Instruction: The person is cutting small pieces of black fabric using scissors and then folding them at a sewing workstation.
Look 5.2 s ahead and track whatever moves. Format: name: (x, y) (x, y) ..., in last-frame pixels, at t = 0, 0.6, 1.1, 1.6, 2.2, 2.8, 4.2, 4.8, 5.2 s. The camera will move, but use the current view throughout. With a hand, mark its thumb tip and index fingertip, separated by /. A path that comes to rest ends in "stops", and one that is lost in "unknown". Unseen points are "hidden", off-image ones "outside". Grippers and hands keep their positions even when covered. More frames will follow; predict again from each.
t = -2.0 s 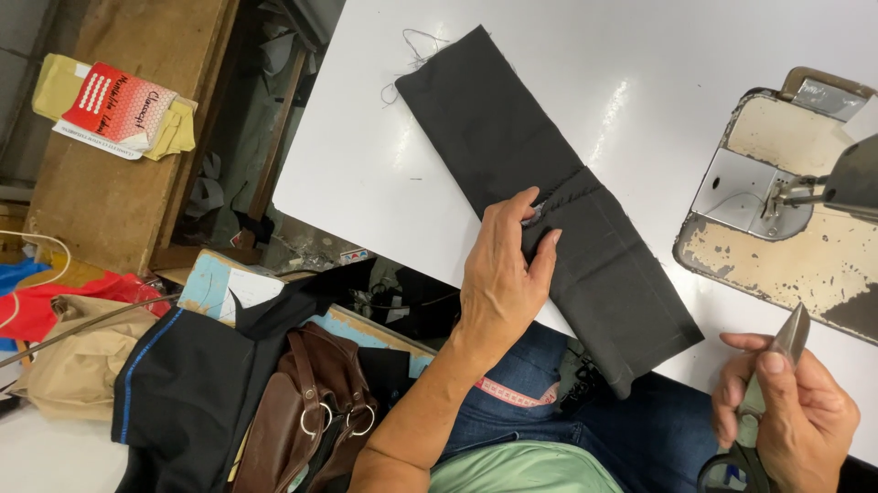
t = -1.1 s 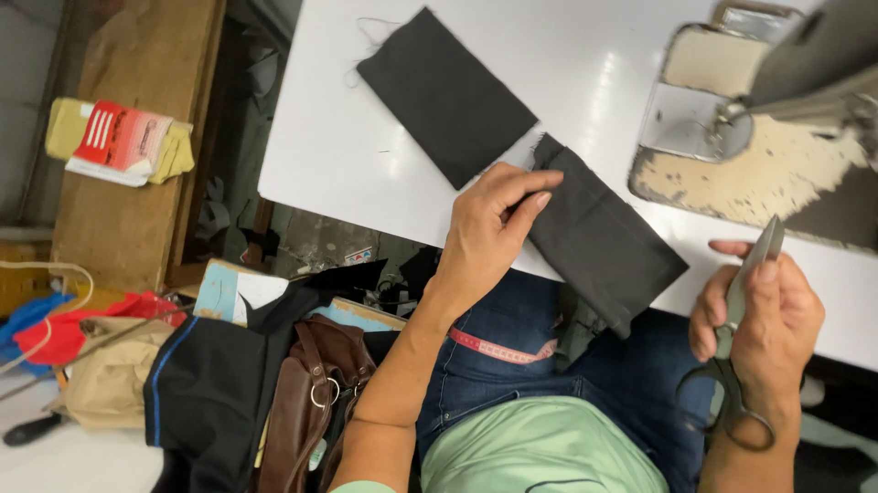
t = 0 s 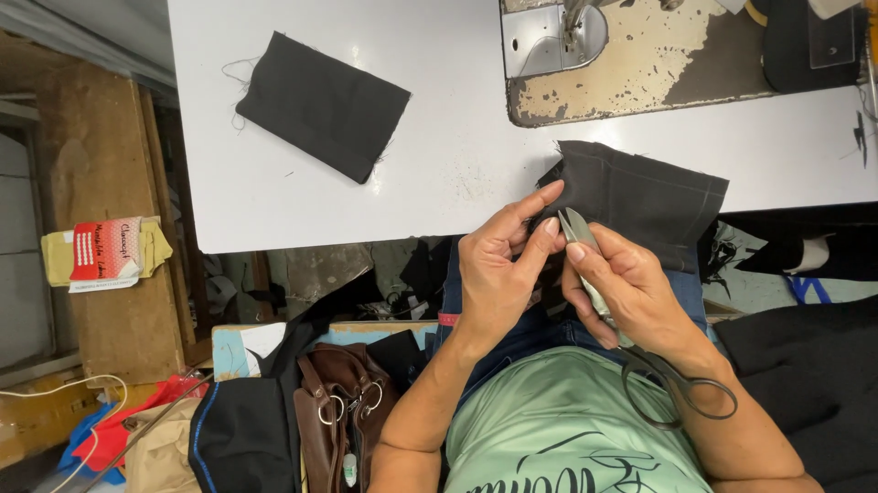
black fabric piece: (628, 203) (629, 202) (628, 208) (621, 205) (618, 199) (619, 202) (550, 257) (523, 235) (535, 240)
large metal scissors with black handles: (620, 329) (621, 329) (616, 332) (604, 324) (615, 331) (616, 332) (622, 300) (595, 348) (599, 348)
left hand: (553, 224)/(554, 185) (554, 227)/(556, 189) (552, 236)/(552, 201) (549, 232)/(543, 196) (551, 231)/(543, 193) (551, 233)/(543, 196) (493, 237)/(521, 235) (522, 242)/(511, 212) (535, 256)/(529, 224)
right hand: (575, 247)/(561, 279) (577, 251)/(565, 283) (579, 256)/(568, 285) (568, 250)/(557, 285) (574, 257)/(556, 280) (569, 257)/(555, 281) (578, 284)/(586, 288) (557, 269)/(523, 279) (558, 274)/(530, 284)

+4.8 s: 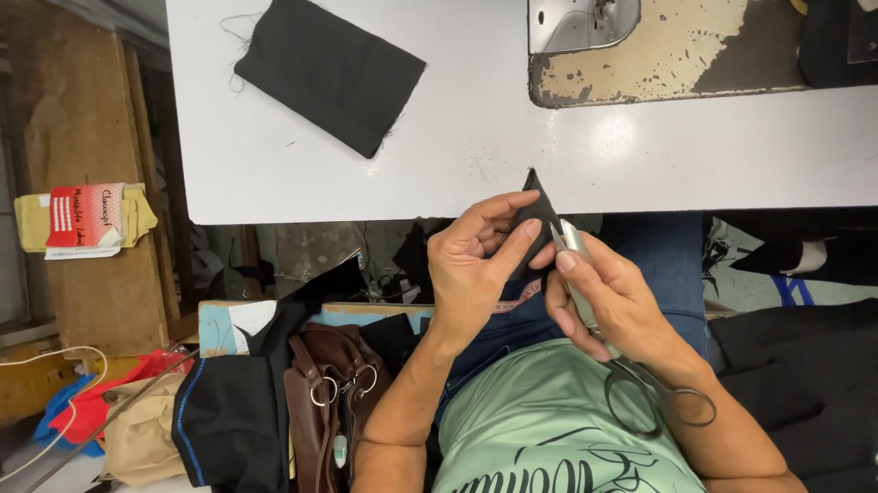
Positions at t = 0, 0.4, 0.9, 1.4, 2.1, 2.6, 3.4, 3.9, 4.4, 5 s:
black fabric piece: (539, 216) (552, 222) (554, 221) (555, 223) (548, 252) (548, 239) (582, 263) (560, 293) (608, 281) (612, 297)
large metal scissors with black handles: (604, 336) (609, 336) (610, 335) (610, 335) (694, 108) (769, 61) stops
left hand: (537, 223)/(528, 192) (550, 239)/(547, 205) (551, 234)/(549, 201) (558, 238)/(555, 209) (541, 230)/(539, 202) (537, 212)/(536, 188) (561, 222)/(558, 197) (550, 238)/(520, 239) (579, 278)/(609, 244) (581, 282)/(575, 284)
right hand: (571, 253)/(534, 262) (573, 258)/(542, 267) (577, 258)/(544, 259) (577, 257)/(545, 264) (651, 129)/(704, 87) (621, 148)/(632, 123) (616, 227)/(615, 226) (591, 256)/(584, 263) (566, 269)/(605, 216) (628, 311)/(645, 306)

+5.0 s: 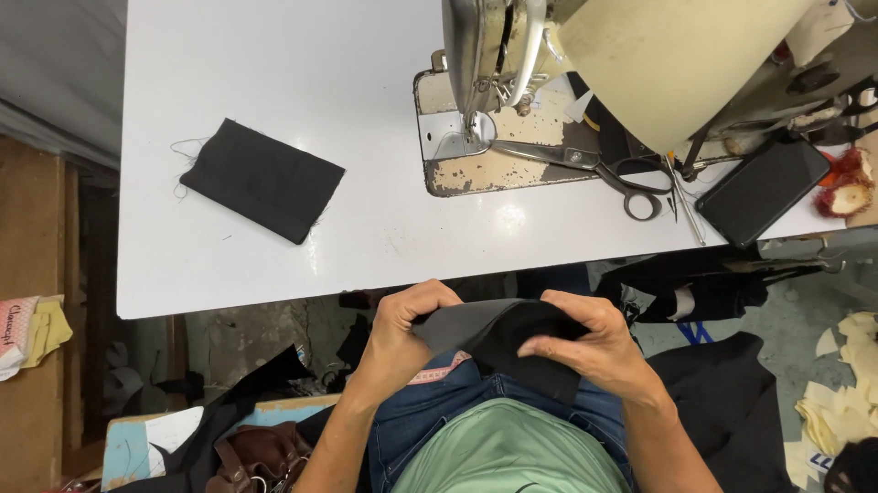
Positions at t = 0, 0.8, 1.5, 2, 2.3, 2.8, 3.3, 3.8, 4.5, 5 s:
black fabric piece: (501, 336) (490, 334) (466, 236) (475, 234) (482, 239) (477, 251) (513, 315) (474, 274) (473, 289) (472, 272)
left hand: (476, 326)/(471, 328) (436, 309)/(443, 290) (423, 243)/(423, 218) (444, 260)/(434, 216) (450, 269)/(442, 221) (445, 263)/(440, 223) (494, 322)/(518, 283) (455, 305)/(480, 261) (453, 273)/(468, 296) (464, 272)/(485, 276)
right hand: (516, 346)/(527, 339) (506, 357)/(510, 328) (471, 249)/(471, 244) (466, 254)/(461, 256) (479, 262)/(474, 266) (488, 276)/(486, 276) (526, 343)/(522, 217) (517, 283)/(479, 286) (495, 273)/(498, 266) (500, 267)/(492, 268)

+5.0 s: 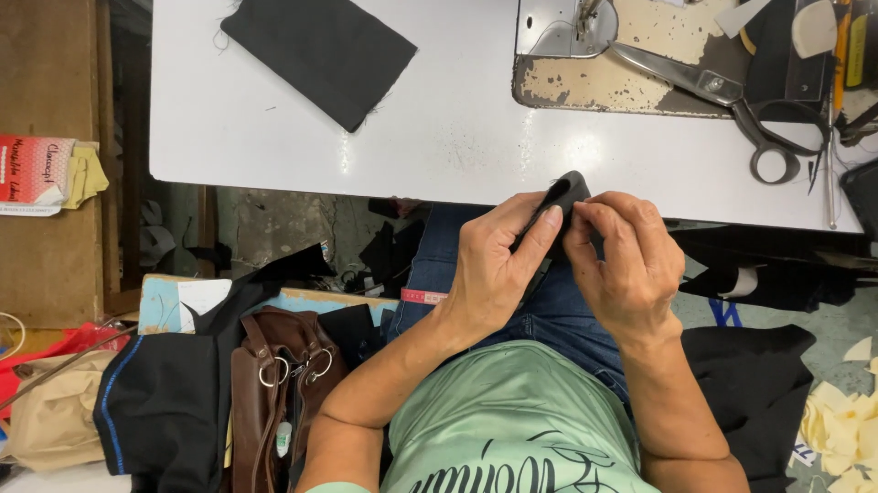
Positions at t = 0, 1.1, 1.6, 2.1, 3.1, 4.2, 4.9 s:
black fabric piece: (560, 203) (530, 244) (539, 248) (530, 259) (542, 295) (507, 241) (511, 237)
left hand: (558, 202)/(577, 210) (565, 279)/(533, 242) (525, 286)/(542, 218) (502, 268)/(511, 271) (512, 303)/(512, 303) (510, 199)/(497, 183) (505, 203)/(491, 177)
right hand: (590, 203)/(582, 203) (552, 270)/(562, 261) (582, 227)/(584, 229) (557, 255)/(559, 250) (574, 279)/(577, 280) (534, 224)/(538, 218) (571, 218)/(577, 222)

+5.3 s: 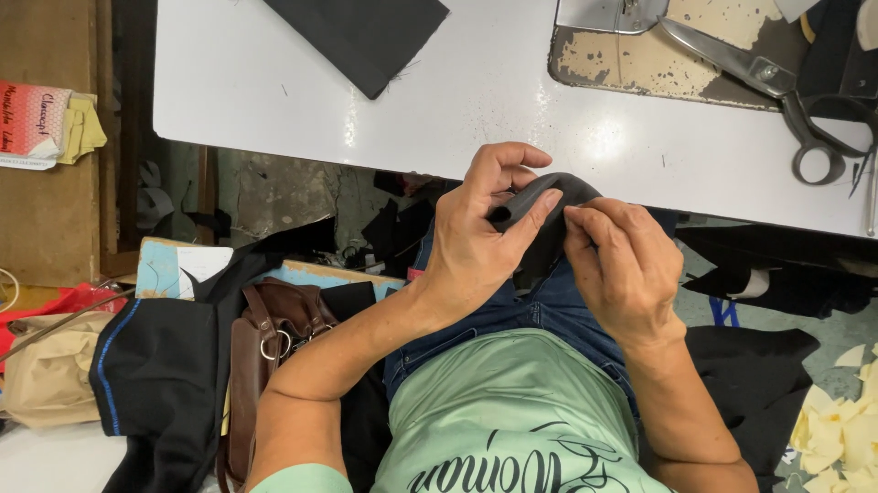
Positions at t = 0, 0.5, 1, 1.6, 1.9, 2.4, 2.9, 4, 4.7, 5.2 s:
black fabric piece: (546, 233) (547, 239) (558, 261) (560, 237) (532, 214) (517, 218) (555, 241) (533, 246) (533, 229) (538, 248)
left hand: (554, 199)/(541, 160) (556, 204)/(547, 171) (535, 194)/(556, 181) (532, 205)/(545, 218) (550, 272)/(547, 277) (560, 301)/(549, 270) (551, 287)/(545, 289) (546, 232)/(538, 219) (550, 236)/(546, 224) (555, 229)/(533, 223)
right hand: (574, 208)/(579, 212) (593, 235)/(596, 235) (657, 233)/(580, 179) (591, 240)/(605, 223) (584, 252)/(590, 248) (574, 255)/(580, 253) (606, 270)/(608, 268) (572, 237)/(576, 233) (568, 236)/(568, 235) (567, 285)/(611, 224)

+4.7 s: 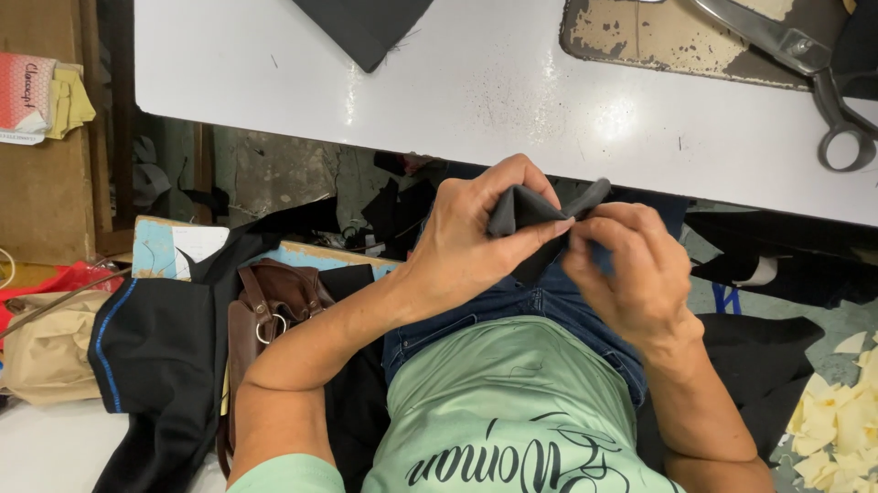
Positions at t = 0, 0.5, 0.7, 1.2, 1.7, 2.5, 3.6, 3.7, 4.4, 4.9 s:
black fabric piece: (542, 215) (547, 236) (548, 242) (545, 250) (537, 253) (576, 234) (559, 252) (558, 249) (574, 206) (548, 207)
left hand: (560, 223)/(557, 211) (566, 216)/(542, 209) (569, 220)/(546, 212) (562, 225)/(548, 211) (543, 218)/(555, 179) (570, 229)/(548, 204) (556, 243)/(565, 237) (551, 242)/(568, 237) (547, 240)/(547, 253) (551, 265)/(538, 255)
right hand: (578, 223)/(578, 221) (576, 275)/(626, 211) (585, 232)/(598, 234) (604, 242)/(605, 249) (598, 242)/(586, 242) (633, 245)/(663, 200) (589, 247)/(597, 249) (590, 246)/(601, 249) (584, 232)/(588, 231) (570, 230)/(574, 229)

